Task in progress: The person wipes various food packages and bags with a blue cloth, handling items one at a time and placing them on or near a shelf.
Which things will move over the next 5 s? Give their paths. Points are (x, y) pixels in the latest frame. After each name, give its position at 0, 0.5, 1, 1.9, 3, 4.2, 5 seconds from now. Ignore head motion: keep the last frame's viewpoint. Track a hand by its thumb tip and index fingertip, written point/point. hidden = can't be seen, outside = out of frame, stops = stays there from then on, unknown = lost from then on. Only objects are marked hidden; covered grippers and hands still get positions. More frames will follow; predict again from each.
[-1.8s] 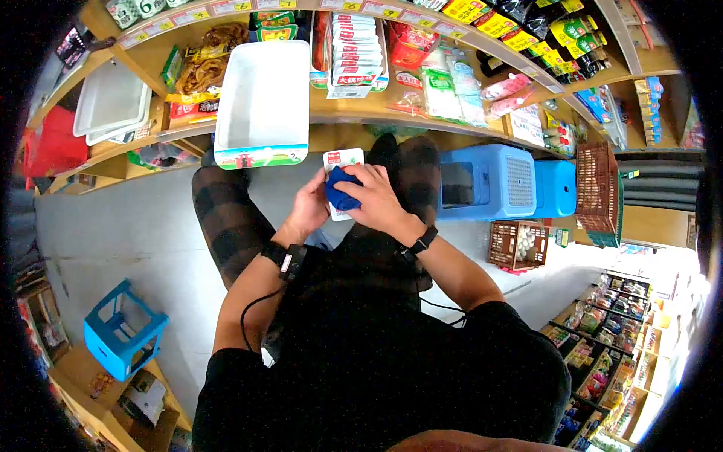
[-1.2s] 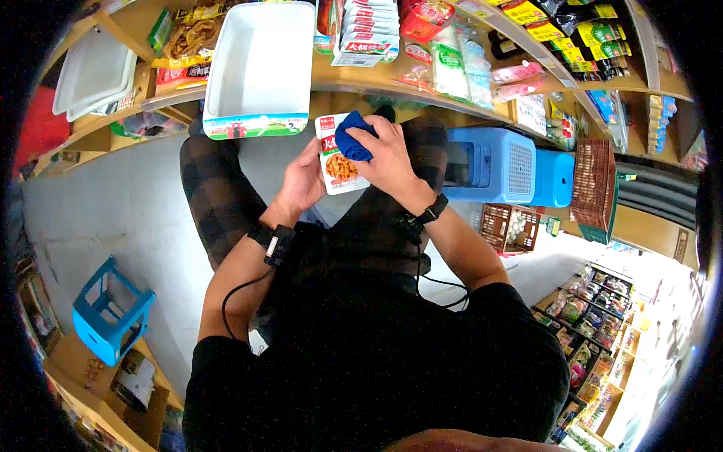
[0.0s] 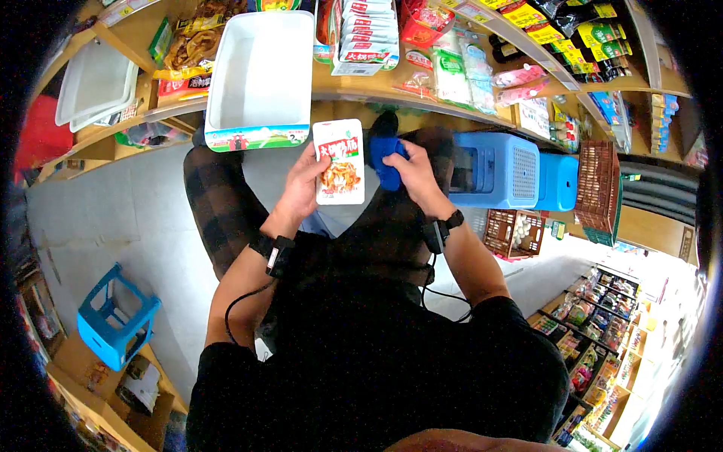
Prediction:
blue cloth: (387, 160) (382, 155) (357, 153) (364, 156) (335, 150) (376, 138) (386, 138)
white and red snack packet: (339, 162) (350, 162) (347, 153) (344, 154) (349, 168) (292, 119) (272, 65)
left hand: (331, 153)/(335, 133) (345, 164)/(339, 143) (327, 148)/(345, 135) (336, 160)/(339, 134) (340, 174)/(345, 155) (288, 112)/(291, 97) (267, 56)/(260, 51)
right hand: (385, 158)/(381, 149) (363, 164)/(364, 149) (353, 168)/(357, 146) (364, 169)/(363, 151) (342, 163)/(337, 141) (378, 128)/(373, 128) (386, 128)/(384, 126)

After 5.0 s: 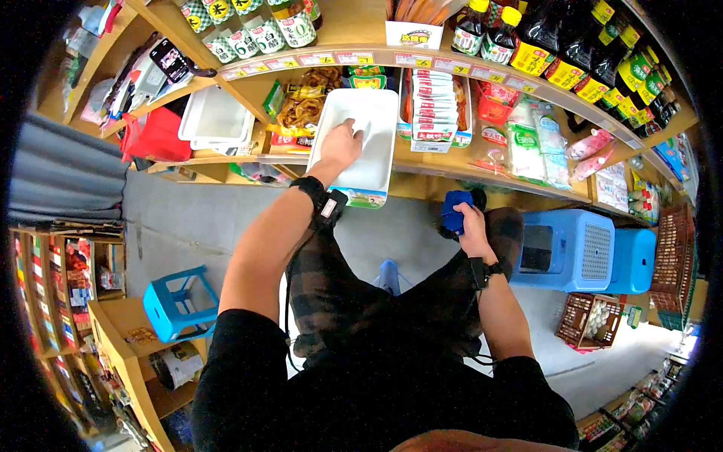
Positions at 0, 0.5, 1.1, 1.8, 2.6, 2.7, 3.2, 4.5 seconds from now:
blue cloth: (455, 211) (455, 209) (455, 211) (455, 209) (454, 207) (453, 207) (458, 221) (440, 172)
white and red snack packet: hidden hidden hidden hidden (403, 130) (375, 157) (343, 256) (280, 97)
left hand: (356, 131)/(351, 125) (413, 128)/(410, 119) (423, 132)/(423, 126) (424, 127)/(423, 119) (370, 104)/(373, 103) (356, 122)/(362, 120) (328, 230)/(347, 224) (281, 44)/(328, 61)
right hand: (455, 202)/(454, 200) (455, 201)/(453, 200) (456, 202)/(454, 199) (457, 203)/(454, 201) (457, 200)/(453, 198) (456, 199)/(451, 197) (467, 201)/(460, 203) (433, 167)/(438, 160)

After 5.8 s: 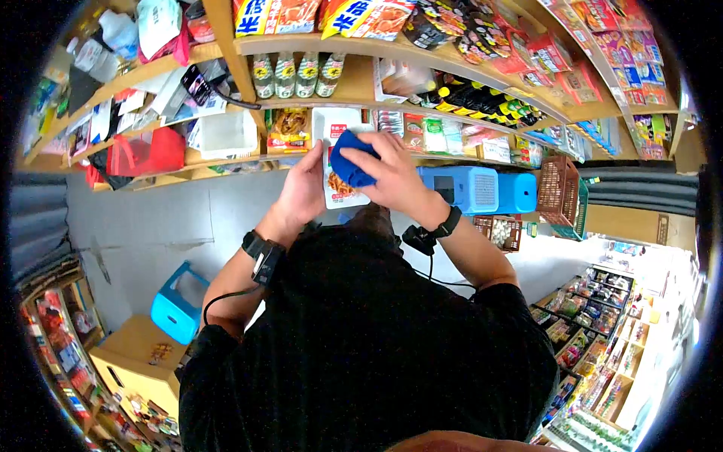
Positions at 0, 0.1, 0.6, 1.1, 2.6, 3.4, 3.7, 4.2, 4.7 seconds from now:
blue cloth: (354, 158) (351, 146) (330, 164) (345, 176) (462, 130) (459, 158) (468, 157) (466, 140) (465, 153)
white and red snack packet: (345, 169) (337, 175) (317, 186) (327, 193) (446, 152) (455, 138) (452, 139) (447, 130) (434, 129)
left hand: (317, 139)/(350, 137) (311, 145)/(343, 143) (293, 157)/(324, 155) (311, 165)/(337, 166) (432, 124)/(448, 126) (439, 115)/(456, 120) (443, 125)/(448, 121) (434, 115)/(447, 113) (425, 114)/(435, 111)
right hand: (360, 177)/(346, 149) (352, 167)/(345, 138) (338, 182)/(324, 157) (348, 195)/(340, 170) (459, 143)/(462, 122) (462, 170)/(458, 155) (470, 172)/(467, 155) (465, 154)/(466, 136) (467, 164)/(464, 150)

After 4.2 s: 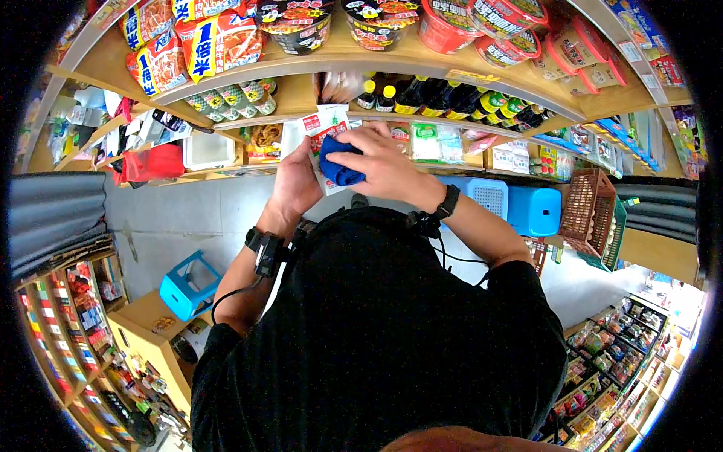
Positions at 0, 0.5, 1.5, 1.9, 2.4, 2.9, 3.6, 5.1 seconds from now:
blue cloth: (341, 160) (347, 176) (365, 140) (356, 143) (348, 158) (347, 137) (390, 140) (386, 255)
white and red snack packet: (332, 148) (317, 148) (344, 131) (337, 140) (331, 138) (343, 155) (297, 167) hidden
left hand: (306, 133)/(334, 125) (297, 133)/(321, 125) (345, 142)/(343, 124) (324, 136)/(337, 121) (320, 137)/(329, 120) (335, 157)/(342, 132) (291, 163)/(294, 156) (342, 152)/(342, 152)
right hand: (347, 177)/(333, 156) (356, 190)/(338, 173) (349, 154)/(362, 123) (360, 160)/(352, 134) (359, 172)/(340, 156) (352, 155)/(342, 131) (385, 149)/(386, 131) (382, 253)/(387, 249)

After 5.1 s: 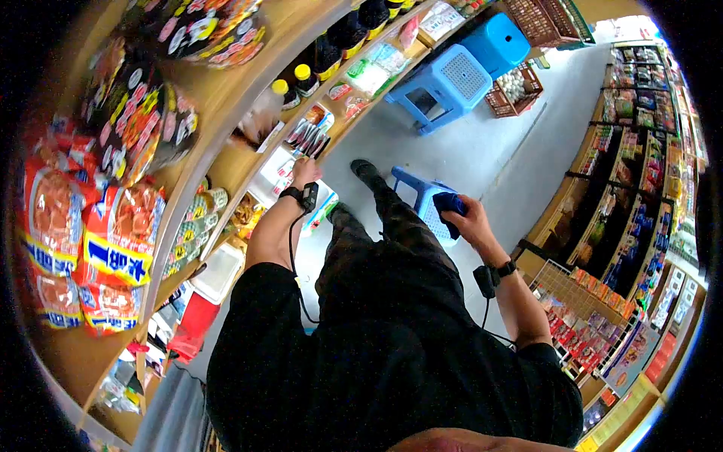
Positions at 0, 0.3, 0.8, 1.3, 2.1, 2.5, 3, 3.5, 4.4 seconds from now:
blue cloth: (448, 210) (452, 212) (450, 197) (426, 172) (402, 156) (416, 174) (441, 214) (459, 211) (462, 200)
display box of snack packets: (307, 139) (307, 139) (310, 150) (312, 185) (233, 189) (230, 176) stops
left hand: (312, 155)/(311, 154) (316, 153)/(315, 153) (318, 170)/(322, 164) (326, 208)/(328, 197) (251, 205)/(249, 196) (253, 192)/(248, 191) (241, 192)/(246, 186) (242, 187)/(250, 187) (239, 193)/(250, 191)
right hand: (444, 212)/(443, 204) (448, 213)/(448, 208) (445, 197)/(444, 192) (421, 173)/(416, 165) (396, 159)/(391, 151) (410, 174)/(407, 167) (437, 212)/(435, 204) (454, 208)/(452, 202) (457, 195)/(454, 190)

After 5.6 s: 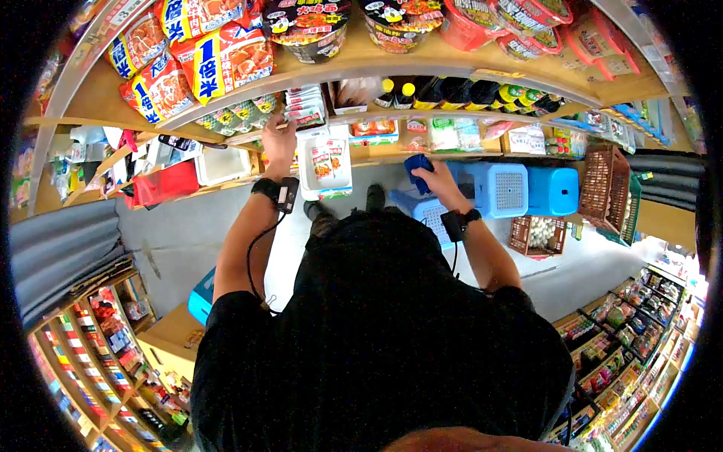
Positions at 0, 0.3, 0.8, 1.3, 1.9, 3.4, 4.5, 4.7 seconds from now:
blue cloth: (419, 172) (428, 171) (414, 165) (333, 155) (332, 149) (367, 164) (423, 161) (421, 158)
white and red snack packet: hidden hidden (313, 145) (315, 150) (327, 158) (371, 161) (389, 161) (391, 161)
left hand: (294, 119)/(283, 117) (289, 116)/(282, 118) (303, 136)/(307, 123) (292, 131)/(316, 124) (308, 140)/(325, 131) (341, 138)/(368, 132) (372, 143)/(380, 130) (378, 150)/(382, 139)
right hand: (413, 170)/(412, 166) (422, 169)/(419, 166) (417, 153)/(409, 146) (338, 174)/(320, 154) (334, 167)/(325, 141) (376, 183)/(364, 161) (405, 166)/(406, 148) (401, 170)/(404, 151)

